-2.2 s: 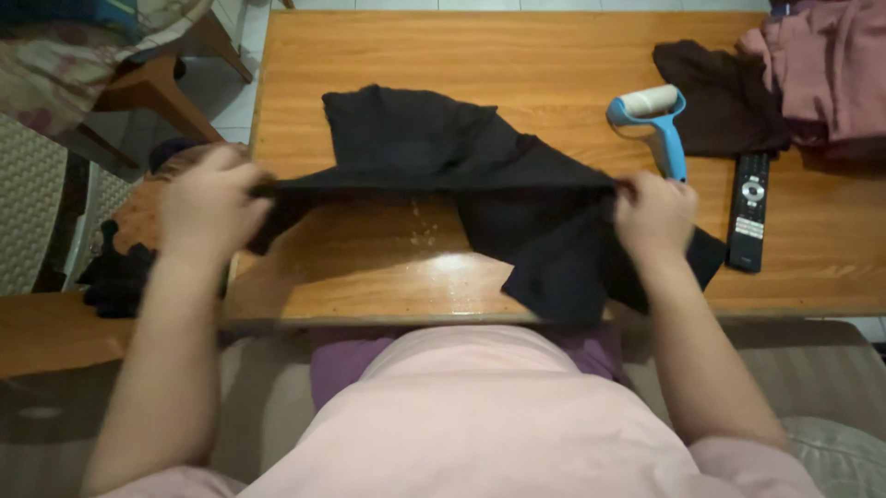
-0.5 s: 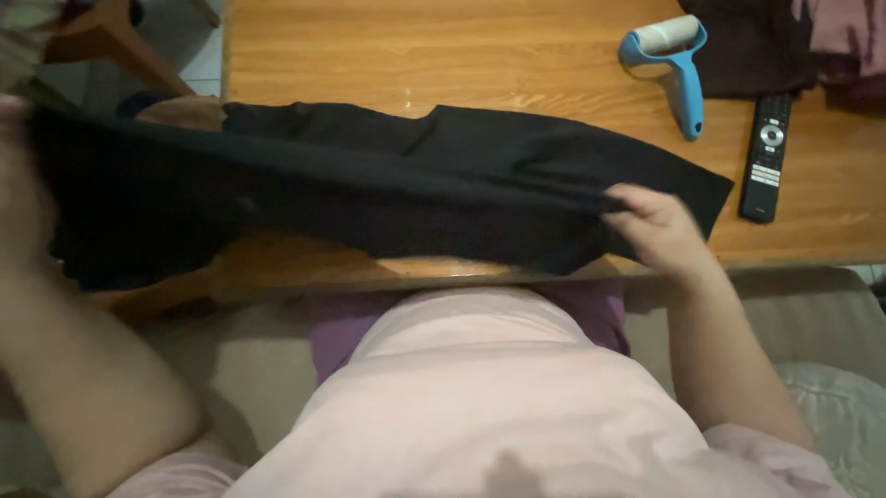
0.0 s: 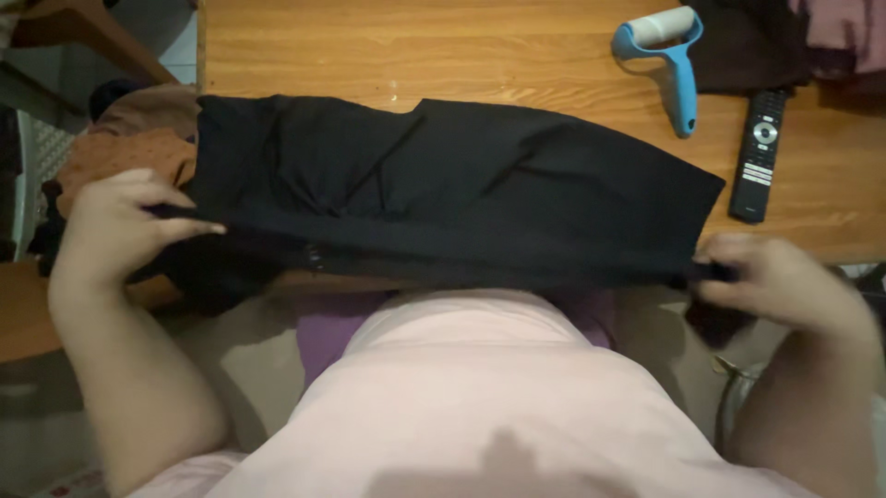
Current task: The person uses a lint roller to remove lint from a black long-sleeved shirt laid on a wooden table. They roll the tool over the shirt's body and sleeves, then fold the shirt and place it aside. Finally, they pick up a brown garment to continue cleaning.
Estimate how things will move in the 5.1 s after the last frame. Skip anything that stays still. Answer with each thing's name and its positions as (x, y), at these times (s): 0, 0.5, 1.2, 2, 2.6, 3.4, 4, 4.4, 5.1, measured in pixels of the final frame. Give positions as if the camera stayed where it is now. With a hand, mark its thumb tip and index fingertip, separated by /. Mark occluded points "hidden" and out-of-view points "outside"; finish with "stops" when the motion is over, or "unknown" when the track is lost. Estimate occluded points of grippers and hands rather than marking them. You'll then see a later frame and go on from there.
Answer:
black pants: (443, 201) (445, 229) (473, 231) (416, 159) (434, 174) (429, 207) (441, 217) (434, 199) (433, 193)
left hand: (212, 235)/(183, 210) (220, 187)/(200, 175) (295, 146)/(281, 129) (132, 137)/(112, 101) (210, 262)/(232, 239) (355, 130)/(349, 114) (326, 133)/(318, 120) (359, 212)/(349, 174) (355, 254)/(360, 220)
right hand: (714, 289)/(712, 274) (723, 304)/(724, 272) (700, 213)/(717, 204) (815, 107)/(823, 109) (710, 208)/(703, 201) (651, 158)/(665, 149) (669, 142)/(704, 144) (640, 166)/(673, 143) (667, 199)/(670, 148)

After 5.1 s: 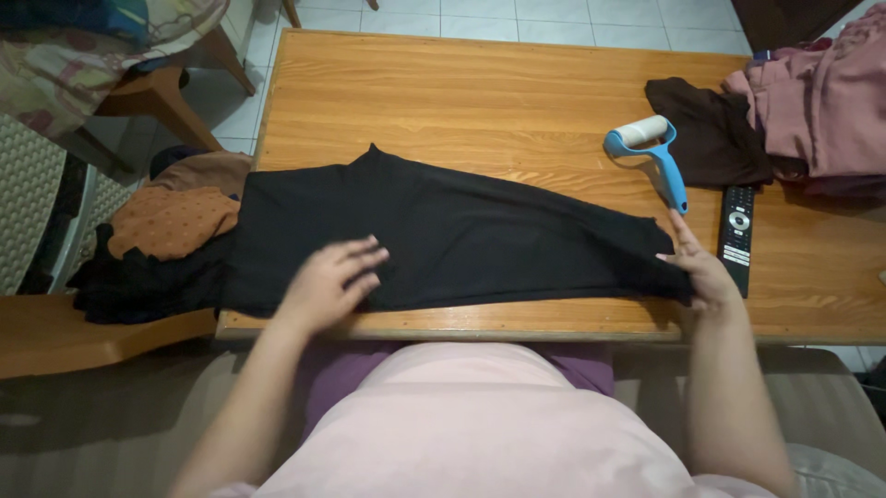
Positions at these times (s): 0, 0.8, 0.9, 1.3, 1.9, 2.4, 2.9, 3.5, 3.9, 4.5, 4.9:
black pants: (450, 238) (466, 146) (483, 157) (463, 162) (439, 231) (441, 249) (435, 240) (443, 236) (438, 245) (429, 248) (429, 248)
blue lint roller: (652, 151) (652, 151) (652, 151) (652, 151) (652, 151) (652, 151) (652, 151) (652, 151) (652, 151) (553, 165) (584, 255)
left hand: (376, 284)/(384, 254) (370, 289)/(376, 233) (329, 274)/(354, 228) (252, 220)/(282, 181) (346, 316)/(375, 290) (390, 256)/(378, 207) (399, 315)/(399, 289) (392, 307)/(393, 300) (397, 330)/(399, 312) (382, 293)/(365, 232) (370, 287)/(338, 224)
right hand: (664, 260)/(666, 216) (731, 28)/outside (745, 55)/(723, 32) (664, 82)/(645, 59) (649, 231)/(637, 185) (573, 250)/(606, 197) (667, 247)/(686, 237) (695, 268)/(703, 267) (685, 285)/(707, 265) (578, 199)/(582, 174) (606, 268)/(600, 256)

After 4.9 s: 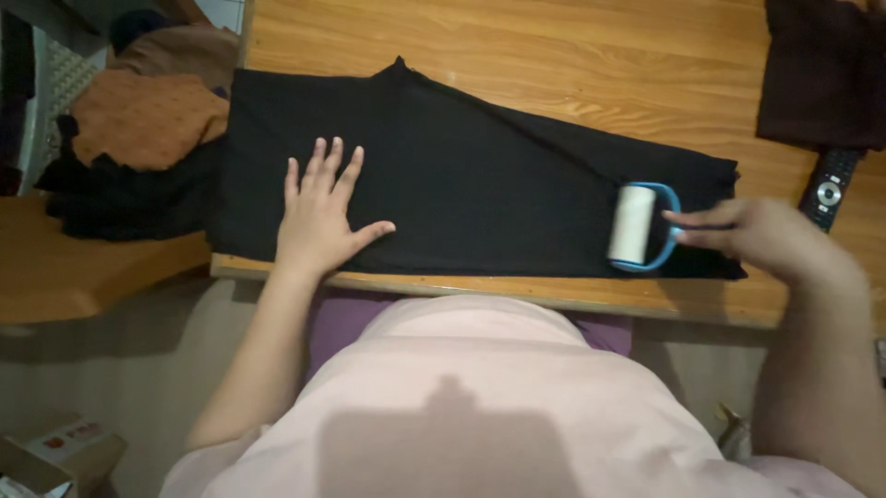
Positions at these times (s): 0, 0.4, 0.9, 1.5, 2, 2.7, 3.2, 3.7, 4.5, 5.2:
blue lint roller: (658, 228) (385, 190) (689, 180) (737, 57) (737, 57) (677, 46) (561, 194) (408, 162) (546, 160) (572, 161)
left hand: (391, 231)/(356, 153) (353, 199)/(343, 140) (413, 197)/(389, 147) (475, 183)/(460, 112) (473, 198)/(462, 120) (419, 194)/(417, 134) (352, 193)/(340, 143) (345, 184)/(343, 146) (481, 210)/(468, 136) (481, 210)/(468, 138)
right hand: (664, 236)/(657, 219) (412, 202)/(400, 182) (712, 188)/(712, 164) (702, 162)/(720, 150) (685, 175)/(726, 135) (669, 92)/(689, 57) (586, 199)/(579, 178) (447, 168)/(441, 146) (577, 165)/(576, 147) (606, 168)/(603, 151)

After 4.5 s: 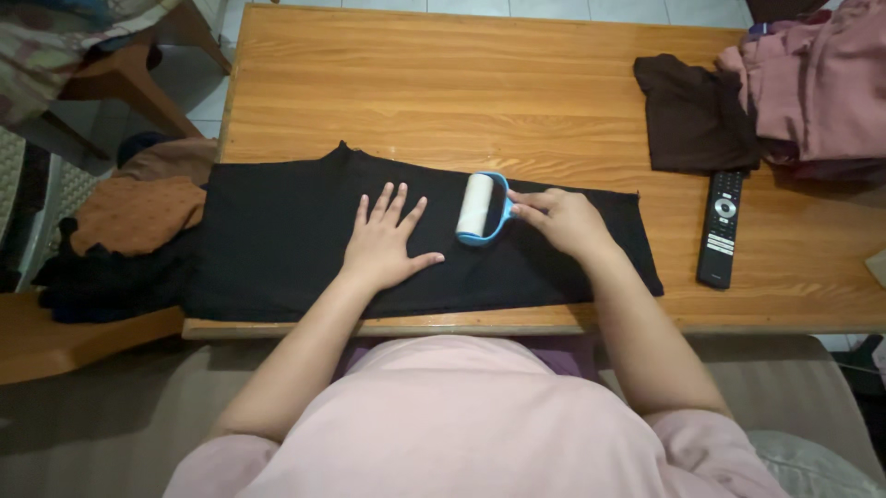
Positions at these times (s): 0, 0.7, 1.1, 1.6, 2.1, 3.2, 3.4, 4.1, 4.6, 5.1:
blue lint roller: (493, 210) (520, 209) (641, 213) (413, 264) (545, 262) (335, 185) (379, 188) (547, 204) (593, 135) (577, 126)
left hand: (442, 261)/(423, 198) (443, 261)/(424, 200) (436, 261)/(414, 193) (349, 281)/(343, 237) (349, 291)/(310, 222) (316, 270)/(277, 201) (314, 272)/(283, 208) (437, 247)/(417, 191) (428, 253)/(409, 197) (398, 254)/(380, 200)
right hand: (521, 212)/(519, 197) (550, 213)/(546, 198) (661, 210)/(667, 203) (457, 269)/(441, 248) (584, 270)/(574, 253) (371, 197)/(365, 174) (418, 197)/(407, 175) (578, 227)/(571, 203) (617, 157)/(627, 131) (618, 262)/(641, 251)

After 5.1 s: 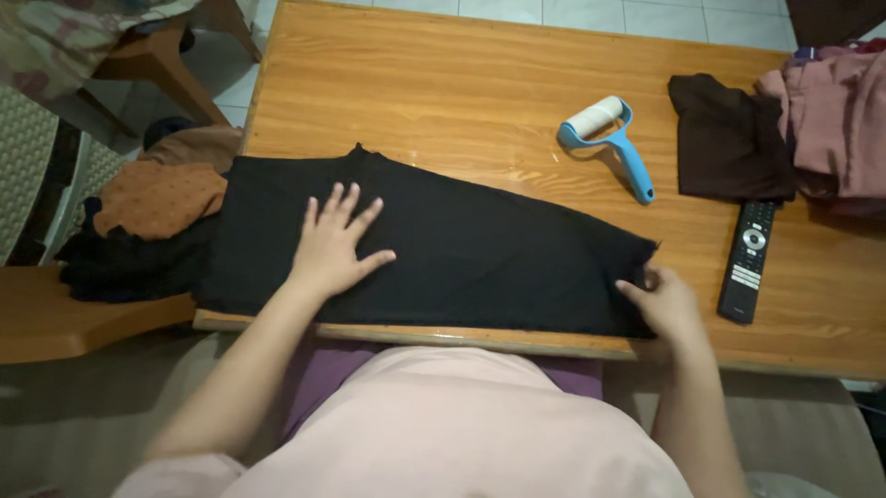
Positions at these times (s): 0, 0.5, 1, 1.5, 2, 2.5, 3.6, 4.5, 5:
black pants: (422, 249) (441, 249) (519, 255) (441, 233) (416, 237) (416, 237) (416, 237) (416, 237) (408, 228)
blue lint roller: (609, 138) (609, 138) (609, 138) (609, 138) (609, 138) (609, 138) (450, 253) (620, 204) (636, 208)
left hand: (392, 255)/(377, 198) (422, 270)/(408, 208) (522, 237)/(522, 192) (412, 259)/(428, 198) (298, 245)/(288, 185) (342, 279)/(330, 238) (304, 254)/(297, 209) (306, 201)/(296, 134) (315, 189)/(318, 153)
right hand: (618, 277)/(642, 267) (662, 228)/(685, 215) (723, 185)/(726, 161) (524, 267)/(510, 227) (542, 269)/(559, 225) (553, 232)/(589, 175) (512, 279)/(497, 251) (650, 234)/(656, 204) (516, 176)/(522, 153)

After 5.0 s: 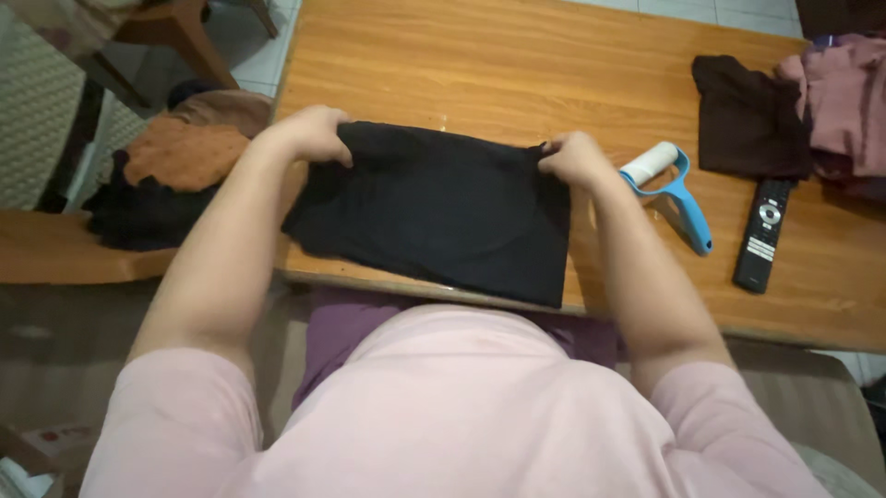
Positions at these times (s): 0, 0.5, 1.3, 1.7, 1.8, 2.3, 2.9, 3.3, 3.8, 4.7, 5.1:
black pants: (436, 208) (441, 96) (441, 173) stops
blue lint roller: (666, 187) (666, 187) (498, 169) (470, 160) (548, 173) (396, 137) (592, 194) (541, 109) (568, 196) (389, 151) (532, 178)
left hand: (347, 164)/(350, 129) (326, 166)/(342, 142) (362, 202)/(348, 151) (352, 202)/(342, 148) (352, 202)/(348, 151) (362, 211)/(352, 154) (512, 207)/(485, 134) (516, 210)/(483, 139) (513, 212)/(480, 140) (360, 216)/(334, 162) (346, 188)/(324, 157)
right hand: (546, 161)/(553, 138) (610, 150)/(599, 138) (536, 190)/(526, 167) (491, 182)/(482, 165) (562, 198)/(555, 180) (420, 160)/(414, 138) (598, 240)/(601, 209) (537, 144)/(543, 121) (575, 219)/(579, 198) (438, 173)/(417, 150) (566, 202)/(551, 177)

